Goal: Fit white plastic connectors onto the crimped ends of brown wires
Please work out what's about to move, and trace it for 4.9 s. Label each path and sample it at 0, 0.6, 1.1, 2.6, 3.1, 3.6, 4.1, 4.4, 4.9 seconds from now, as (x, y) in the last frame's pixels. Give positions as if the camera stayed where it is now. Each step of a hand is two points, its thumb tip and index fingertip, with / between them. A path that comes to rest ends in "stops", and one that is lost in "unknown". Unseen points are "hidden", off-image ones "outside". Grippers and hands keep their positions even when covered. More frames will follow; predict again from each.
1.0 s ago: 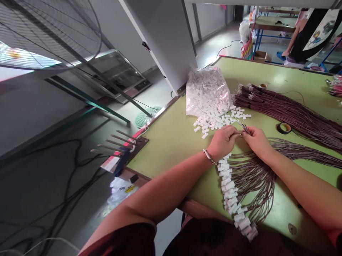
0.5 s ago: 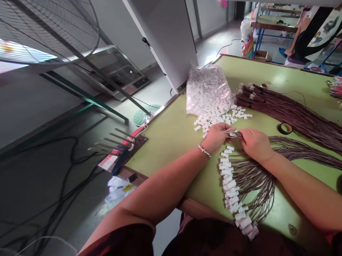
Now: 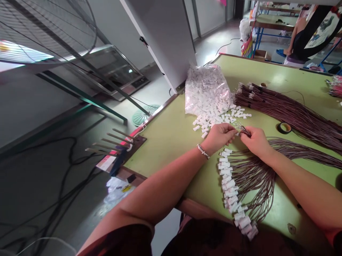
white plastic connector: (237, 132) (236, 131) (236, 131) (238, 134) (234, 133) (226, 146) stops
white plastic connector: hidden hidden hidden hidden hidden (204, 135) (210, 130) (233, 133) (228, 129)
left hand: (238, 132)/(236, 135) (235, 131)/(234, 132) (234, 132)/(235, 129) (238, 134)/(240, 135) (234, 136)/(235, 137) (205, 131)/(202, 134) (207, 133)/(209, 134) (232, 134)/(235, 133) (229, 125)/(229, 127)
right hand: (242, 135)/(243, 139) (242, 134)/(244, 139) (243, 133)/(244, 138) (241, 135)/(242, 138) (241, 131)/(242, 137) (238, 134)/(239, 134) (242, 135)/(245, 137) (242, 134)/(245, 136) (238, 134)/(241, 138)

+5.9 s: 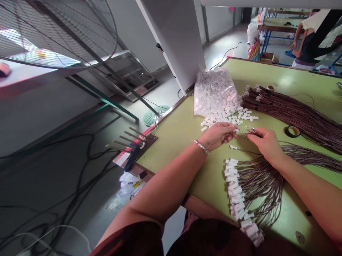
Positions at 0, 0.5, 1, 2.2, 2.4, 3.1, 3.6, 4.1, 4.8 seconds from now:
white plastic connector: (236, 131) (243, 134) (240, 133) (242, 135) (242, 136) (239, 136) (243, 133) (244, 136) (249, 139)
left hand: (237, 126)/(237, 131) (242, 133)/(241, 134) (240, 132)/(238, 133) (244, 136)/(241, 137) (247, 137)/(242, 137) (246, 137)/(242, 138) (244, 134)/(242, 135) (244, 137)/(244, 138) (244, 138)/(246, 140)

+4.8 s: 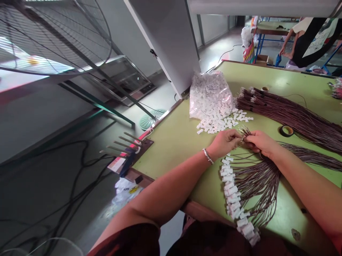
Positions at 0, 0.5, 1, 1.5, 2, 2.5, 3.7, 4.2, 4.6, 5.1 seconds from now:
white plastic connector: (241, 140) (224, 139) (223, 151) (223, 151) (223, 151) (223, 151) hidden hidden hidden hidden
white plastic connector: hidden hidden (224, 129) (231, 136) (233, 136) (234, 137) (237, 136) (239, 138) stops
left hand: (239, 139)/(241, 141) (230, 141)/(231, 143) (226, 133)/(224, 131) (230, 133)/(232, 134) (233, 135)/(233, 134) (233, 134)/(233, 134) (240, 135)/(235, 137) (239, 138)/(237, 139) (241, 136)/(237, 137) (238, 140)/(239, 139)
right hand: (243, 140)/(245, 140) (245, 132)/(247, 133) (243, 137)/(246, 138) (244, 134)/(246, 137) (245, 137)/(247, 139) (245, 138)/(247, 139) (243, 139)/(244, 142) (244, 140)/(247, 144) stops

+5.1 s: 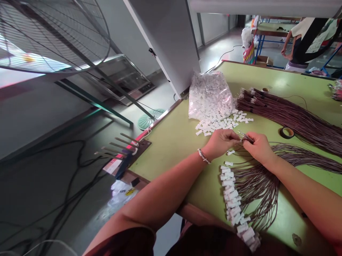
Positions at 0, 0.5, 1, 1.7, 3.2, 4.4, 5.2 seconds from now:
white plastic connector: (240, 140) (239, 137) (237, 140) (237, 138) (229, 147) (229, 147) hidden
white plastic connector: hidden hidden hidden hidden (230, 135) (237, 134) (240, 139)
left hand: (239, 142)/(239, 141) (241, 142)/(242, 135) (241, 137)/(237, 145) (237, 137)/(235, 144) (232, 131)/(229, 132) (239, 136)/(239, 136) (239, 140)/(238, 140)

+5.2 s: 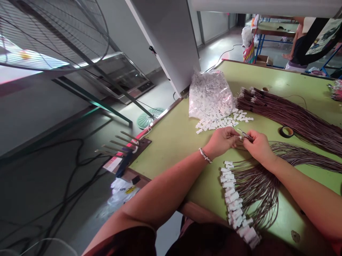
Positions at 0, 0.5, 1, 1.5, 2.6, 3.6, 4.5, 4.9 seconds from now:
white plastic connector: (240, 138) (240, 138) (228, 150) stops
white plastic connector: hidden hidden hidden (221, 128) (234, 134) (240, 139) (225, 142) (225, 142)
white plastic connector: hidden hidden hidden hidden hidden hidden (215, 129) (228, 133)
left hand: (239, 138)/(238, 138) (240, 139)/(239, 139) (224, 146)/(225, 147) (223, 130)/(222, 131) (237, 134)/(233, 133) (242, 138)/(237, 139) (214, 133)/(215, 133) (226, 132)/(229, 129)
right hand: (244, 140)/(246, 143) (243, 140)/(245, 143) (244, 131)/(244, 131) (243, 137)/(246, 139) (243, 135)/(247, 142) (243, 139)/(243, 142) (241, 137)/(243, 140) (243, 136)/(246, 141)

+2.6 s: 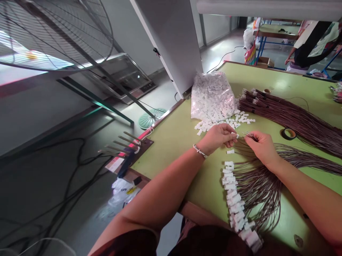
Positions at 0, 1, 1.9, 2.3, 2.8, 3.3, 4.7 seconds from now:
white plastic connector: (236, 136) (242, 141) (227, 143) (227, 143) (227, 143) hidden hidden
white plastic connector: hidden hidden (217, 130) (230, 134) (235, 135) (237, 137) (238, 138)
left hand: (239, 136)/(235, 135) (245, 140)/(239, 140) (216, 134)/(217, 134) (228, 134)/(231, 131) (235, 135)/(236, 133) (240, 139)/(240, 138) (241, 139)/(240, 138)

